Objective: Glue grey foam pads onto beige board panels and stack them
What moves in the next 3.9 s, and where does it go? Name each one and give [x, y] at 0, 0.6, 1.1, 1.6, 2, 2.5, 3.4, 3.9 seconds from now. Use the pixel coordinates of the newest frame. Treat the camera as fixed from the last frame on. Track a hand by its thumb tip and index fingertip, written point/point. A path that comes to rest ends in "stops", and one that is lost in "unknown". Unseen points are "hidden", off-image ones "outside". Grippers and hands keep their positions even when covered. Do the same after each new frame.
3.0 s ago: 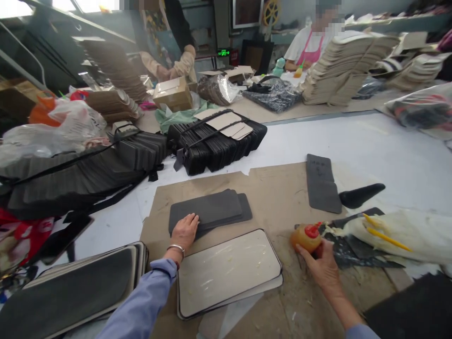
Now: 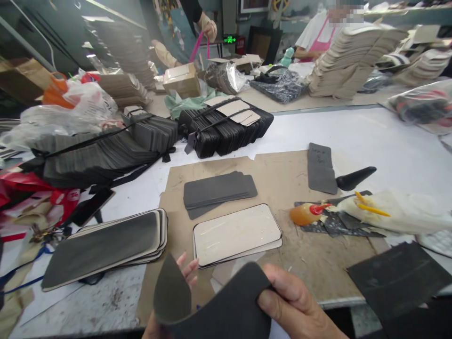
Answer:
grey foam pad: [215, 306] [238, 233] [237, 233] [238, 233] [238, 233] [236, 233] [236, 232] [237, 236]
left hand: [181, 285]/[183, 259] [201, 238]/[197, 252] [202, 238]/[200, 250] [202, 238]/[200, 249] [200, 240]/[199, 249] [200, 240]/[194, 249] [220, 235]/[213, 220] [194, 251]/[195, 240]
right hand: [260, 293]/[247, 298] [271, 223]/[277, 231] [269, 221]/[276, 229] [268, 221]/[276, 230] [267, 223]/[275, 230] [268, 221]/[277, 228] [246, 221]/[249, 205] [272, 225]/[272, 222]

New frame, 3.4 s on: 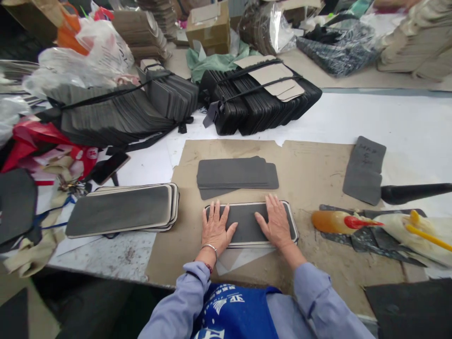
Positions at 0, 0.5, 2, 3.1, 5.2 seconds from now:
grey foam pad: [247, 223] [247, 228] [266, 249] [118, 241] [106, 211]
beige board panel: [247, 223] [247, 228] [266, 249] [120, 242] [106, 212]
left hand: [231, 223]/[225, 206] [202, 233]/[204, 222] [217, 245]/[224, 238] outside/[7, 247] [216, 250]/[217, 235]
right hand: [261, 216]/[268, 199] [289, 226]/[289, 222] unknown

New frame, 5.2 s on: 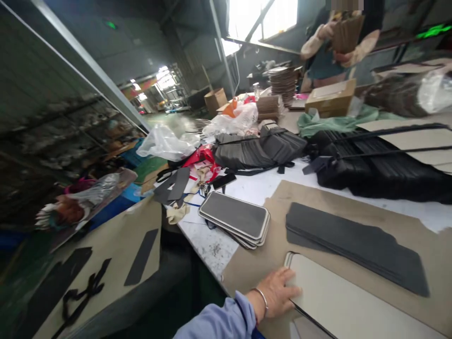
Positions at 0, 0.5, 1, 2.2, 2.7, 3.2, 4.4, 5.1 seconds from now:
amber glue bottle with red nozzle: hidden outside [339, 319] outside outside outside outside outside
left hand: [299, 310]/[303, 293] [293, 306]/[300, 295] [293, 304]/[299, 297] [289, 296]/[291, 289] [288, 295]/[291, 289] [286, 293]/[290, 289] [301, 288]/[306, 293] [319, 234]/[320, 227]

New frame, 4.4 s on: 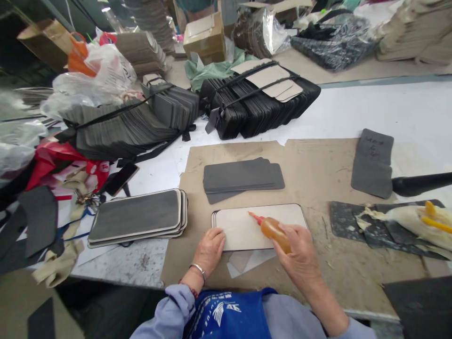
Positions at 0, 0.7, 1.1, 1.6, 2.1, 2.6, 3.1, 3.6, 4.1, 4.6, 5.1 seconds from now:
amber glue bottle with red nozzle: [275, 233] [336, 203] [336, 215] stops
grey foam pad: [239, 175] [240, 174] [239, 173] [251, 196] [250, 286] [262, 232] [258, 228] stops
left hand: [223, 238]/[227, 237] [228, 183]/[228, 177] [225, 180]/[226, 180] [221, 210]/[229, 194] [208, 291]/[204, 289] [221, 228]/[215, 237] [221, 222]/[220, 231] [221, 222]/[221, 231] [220, 223]/[219, 230] [235, 225]/[232, 214] [248, 234]/[245, 214]
right hand: [276, 239]/[278, 227] [329, 208]/[343, 205] [327, 219]/[343, 214] [291, 202]/[278, 200] [297, 289]/[290, 301] [304, 237]/[313, 246] [300, 225]/[307, 237] [301, 224]/[307, 237] [298, 226]/[305, 236] [299, 227]/[305, 236] [284, 222]/[296, 212]

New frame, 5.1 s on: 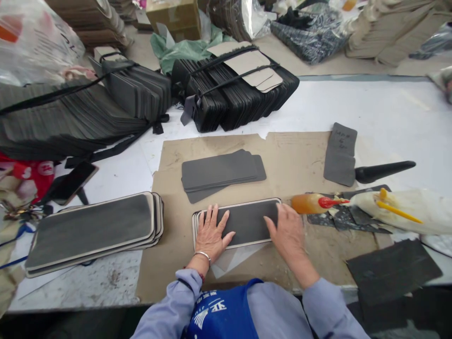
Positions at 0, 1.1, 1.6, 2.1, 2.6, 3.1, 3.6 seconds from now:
grey foam pad: [244, 224] [234, 230] [227, 235] [236, 234] [238, 242] [222, 302] [49, 232]
beige board panel: [244, 224] [228, 238] [220, 247] [230, 247] [221, 260] outside [17, 246]
beige board panel: hidden hidden [259, 261] [259, 261] [189, 244] [223, 242] [228, 240]
left hand: [231, 233]/[228, 213] [187, 240]/[188, 235] [181, 242]/[183, 244] [190, 237]/[187, 243] [189, 262]/[202, 256] [154, 336]/[166, 320] outside
right hand: [266, 217]/[277, 206] [275, 224]/[276, 218] [273, 222]/[276, 220] [159, 334]/[153, 315] [214, 214]/[222, 220] [222, 224]/[233, 227] [223, 223]/[230, 226]

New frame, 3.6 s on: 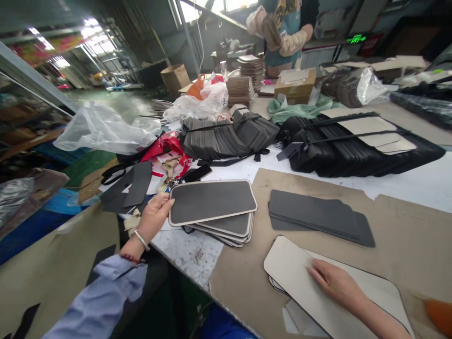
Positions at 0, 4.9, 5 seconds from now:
grey foam pad: [212, 201] [222, 255] [222, 255]
beige board panel: [212, 202] [222, 256] [222, 256]
beige board panel: [332, 290] [289, 264] [289, 264]
left hand: [177, 201]/[173, 201] [188, 229]/[192, 216] [186, 223]/[191, 206]
right hand: [309, 268]/[315, 277] [251, 261]/[261, 240] [236, 247]/[244, 225]

